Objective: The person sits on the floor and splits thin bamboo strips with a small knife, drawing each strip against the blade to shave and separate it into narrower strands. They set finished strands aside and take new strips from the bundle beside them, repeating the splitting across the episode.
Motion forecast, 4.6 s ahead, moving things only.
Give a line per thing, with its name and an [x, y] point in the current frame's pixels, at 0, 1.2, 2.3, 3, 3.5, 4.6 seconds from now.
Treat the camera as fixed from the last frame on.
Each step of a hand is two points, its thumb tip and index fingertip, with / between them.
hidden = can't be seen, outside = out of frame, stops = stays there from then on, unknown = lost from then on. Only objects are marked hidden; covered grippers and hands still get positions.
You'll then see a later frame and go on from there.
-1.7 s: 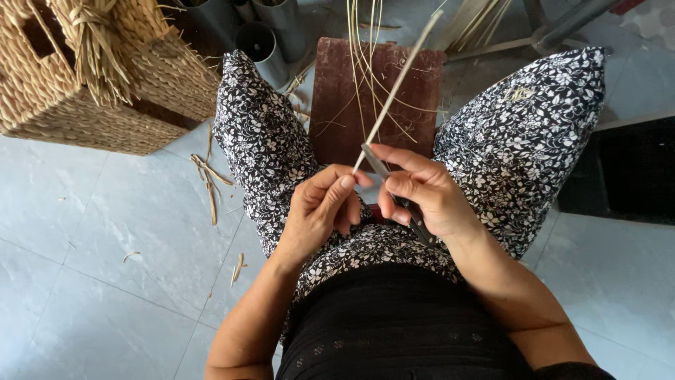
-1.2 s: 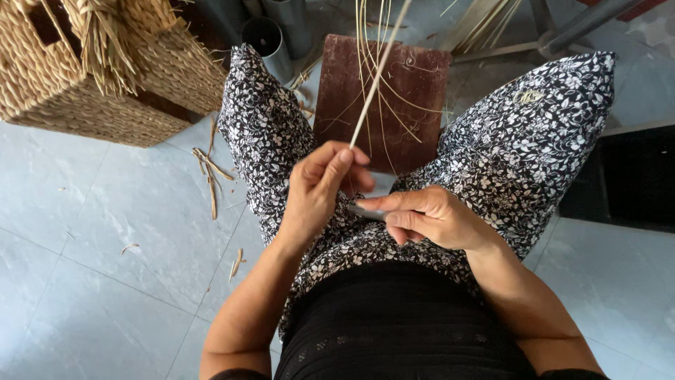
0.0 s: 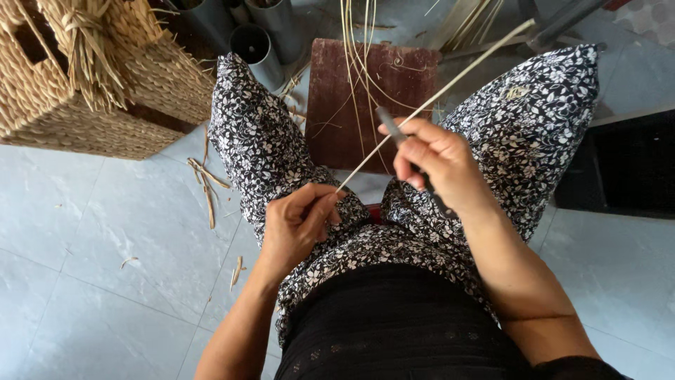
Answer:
small knife with black handle: [412, 158] [378, 159] [392, 144] [498, 100] [410, 156] [371, 178]
thin bamboo strip: [422, 108] [399, 108] [398, 107] [402, 105] [398, 111] [375, 110]
left hand: [332, 196]/[341, 195] [332, 190]/[342, 187] [334, 196]/[344, 190] [310, 206]/[319, 199] [339, 199]/[348, 189] [331, 193]/[347, 196]
right hand: [402, 143]/[383, 136] [379, 153]/[362, 141] [385, 141]/[370, 128] [494, 59]/[478, 46] [390, 138]/[375, 126] [361, 173]/[342, 153]

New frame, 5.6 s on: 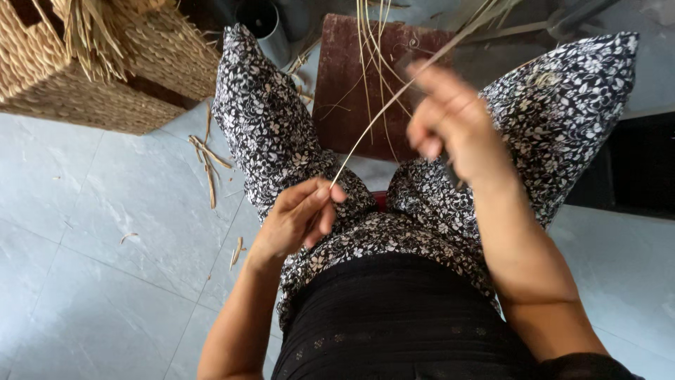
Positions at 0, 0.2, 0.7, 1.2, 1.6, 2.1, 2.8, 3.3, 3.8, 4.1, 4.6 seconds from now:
small knife with black handle: [432, 121] [379, 156] [380, 155] [444, 104] [514, 69] [575, 31] [429, 52] [450, 72] [445, 82] [445, 85] [448, 74]
thin bamboo strip: [399, 95] [384, 101] [395, 99] [415, 81] [415, 90] [322, 50] [413, 65] [445, 29] [443, 34] [433, 34] [433, 34]
left hand: [323, 186]/[340, 199] [340, 173]/[361, 178] [334, 183]/[346, 178] [303, 202]/[316, 199] [274, 212]/[285, 206] [261, 198]/[273, 190] [391, 141]/[398, 143] [372, 54]/[373, 53] [377, 50]/[369, 41] [383, 48]/[368, 40] [385, 39]/[373, 42]
right hand: [423, 107]/[404, 81] [377, 153]/[358, 147] [371, 151]/[357, 148] [434, 84]/[419, 69] [507, 39]/[495, 20] outside [408, 48]/[401, 53] [431, 44]/[430, 51] [429, 60]/[425, 59] [428, 63]/[435, 62] [434, 58]/[433, 53]

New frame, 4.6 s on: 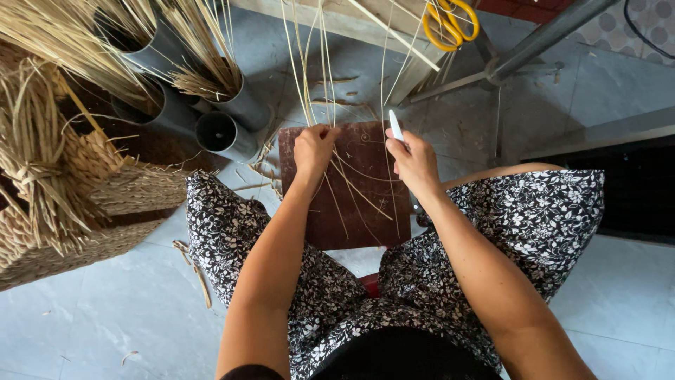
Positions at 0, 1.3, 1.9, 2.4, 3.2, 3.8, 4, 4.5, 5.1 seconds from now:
small knife with black handle: [405, 150] [415, 202] [523, 156] [374, 289] [360, 298] [352, 300] [356, 294] [434, 226] [433, 247]
thin bamboo strip: [316, 111] [339, 231] [299, 244] [348, 259] [343, 260] [339, 267] [334, 271] [331, 278] [274, 258]
left hand: [340, 126]/[330, 129] [293, 323]/[300, 315] [276, 338]/[285, 334] [337, 327]/[343, 313] [314, 320]/[338, 312] [310, 321]/[320, 308] [300, 333]/[309, 320] [268, 347]/[277, 336] [258, 311]/[269, 299]
right hand: [388, 140]/[387, 132] [392, 176]/[372, 169] [536, 117]/[509, 103] [357, 285]/[329, 276] [342, 291]/[321, 285] [338, 297]/[316, 283] [341, 289]/[320, 281] [422, 206]/[403, 190] [420, 226]/[397, 200]

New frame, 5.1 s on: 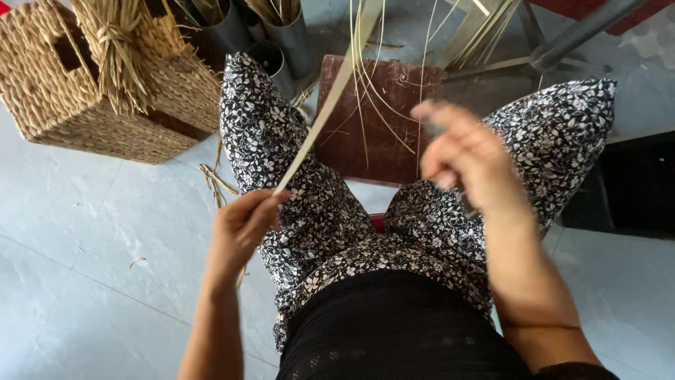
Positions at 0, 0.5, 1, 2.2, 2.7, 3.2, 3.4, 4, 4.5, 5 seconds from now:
small knife with black handle: [451, 164] [375, 178] [491, 120] [383, 173] [377, 159] [395, 163] [370, 191] [376, 172] [431, 140] [467, 123]
thin bamboo strip: [297, 160] [352, 166] [345, 176] [397, 214] [366, 209] [119, 113] [254, 113] [347, 153] [342, 174] [341, 184]
left hand: [273, 203]/[284, 198] [328, 196]/[339, 195] [292, 217]/[301, 214] [308, 157]/[306, 137] [291, 122]/[305, 122] [82, 45]/[107, 40] [248, 135]/[257, 133] [312, 211]/[316, 204] [298, 229]/[303, 221] [291, 237]/[297, 227]
right hand: [443, 140]/[426, 112] [364, 172]/[346, 162] [491, 89]/[483, 69] [361, 172]/[356, 159] [363, 142]/[349, 147] [383, 137]/[355, 123] [356, 179]/[323, 145] [361, 162]/[341, 142] [417, 118]/[402, 95] [459, 95]/[449, 67]

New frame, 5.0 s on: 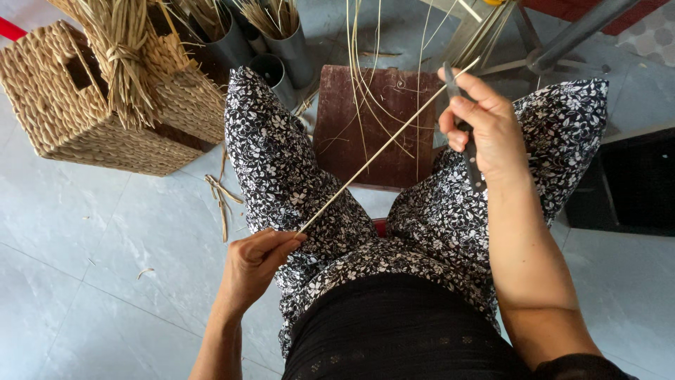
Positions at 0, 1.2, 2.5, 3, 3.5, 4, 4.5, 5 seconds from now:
small knife with black handle: [464, 127] [367, 194] [378, 191] [378, 197] [394, 175] [480, 105] [422, 165] [367, 195]
thin bamboo strip: [343, 190] [349, 161] [340, 162] [345, 170] [343, 178] [343, 181] [306, 165] [334, 180]
left hand: [295, 243]/[301, 234] [329, 206]/[331, 200] [314, 208]/[324, 200] [322, 214]/[328, 205] [309, 227]/[318, 222] [278, 248]/[286, 241] [287, 221]/[299, 218] [308, 231]/[321, 237]
right hand: [455, 100]/[444, 73] [352, 186]/[332, 176] [368, 189]/[343, 170] [361, 185]/[340, 169] [379, 159]/[360, 147] [474, 79]/[458, 63] [404, 149]/[383, 129] [348, 183]/[327, 175]

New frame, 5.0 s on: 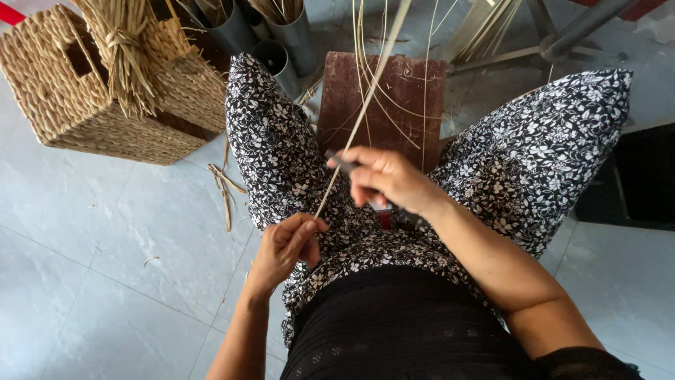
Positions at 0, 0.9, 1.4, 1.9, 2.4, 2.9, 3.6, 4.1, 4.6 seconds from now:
small knife with black handle: [371, 187] [418, 158] [391, 195] [392, 201] [393, 205] [396, 204] [406, 194] [556, 118] [440, 184]
thin bamboo strip: [337, 171] [348, 178] [372, 159] [374, 166] [377, 170] [377, 170] [374, 177] [347, 180] [414, 144]
left hand: [311, 222]/[324, 229] [302, 235]/[313, 227] [360, 193]/[366, 181] [361, 204]/[369, 190] [363, 208]/[368, 179] [364, 214]/[368, 181] [356, 217]/[370, 186] [327, 224]/[341, 201] [389, 186]/[401, 179]
right hand: [352, 174]/[331, 166] [402, 138]/[380, 122] [382, 192]/[358, 164] [380, 197]/[360, 172] [379, 201]/[385, 175] [380, 206]/[375, 187] [401, 182]/[391, 163] [558, 68]/[564, 50] [426, 172]/[402, 147]

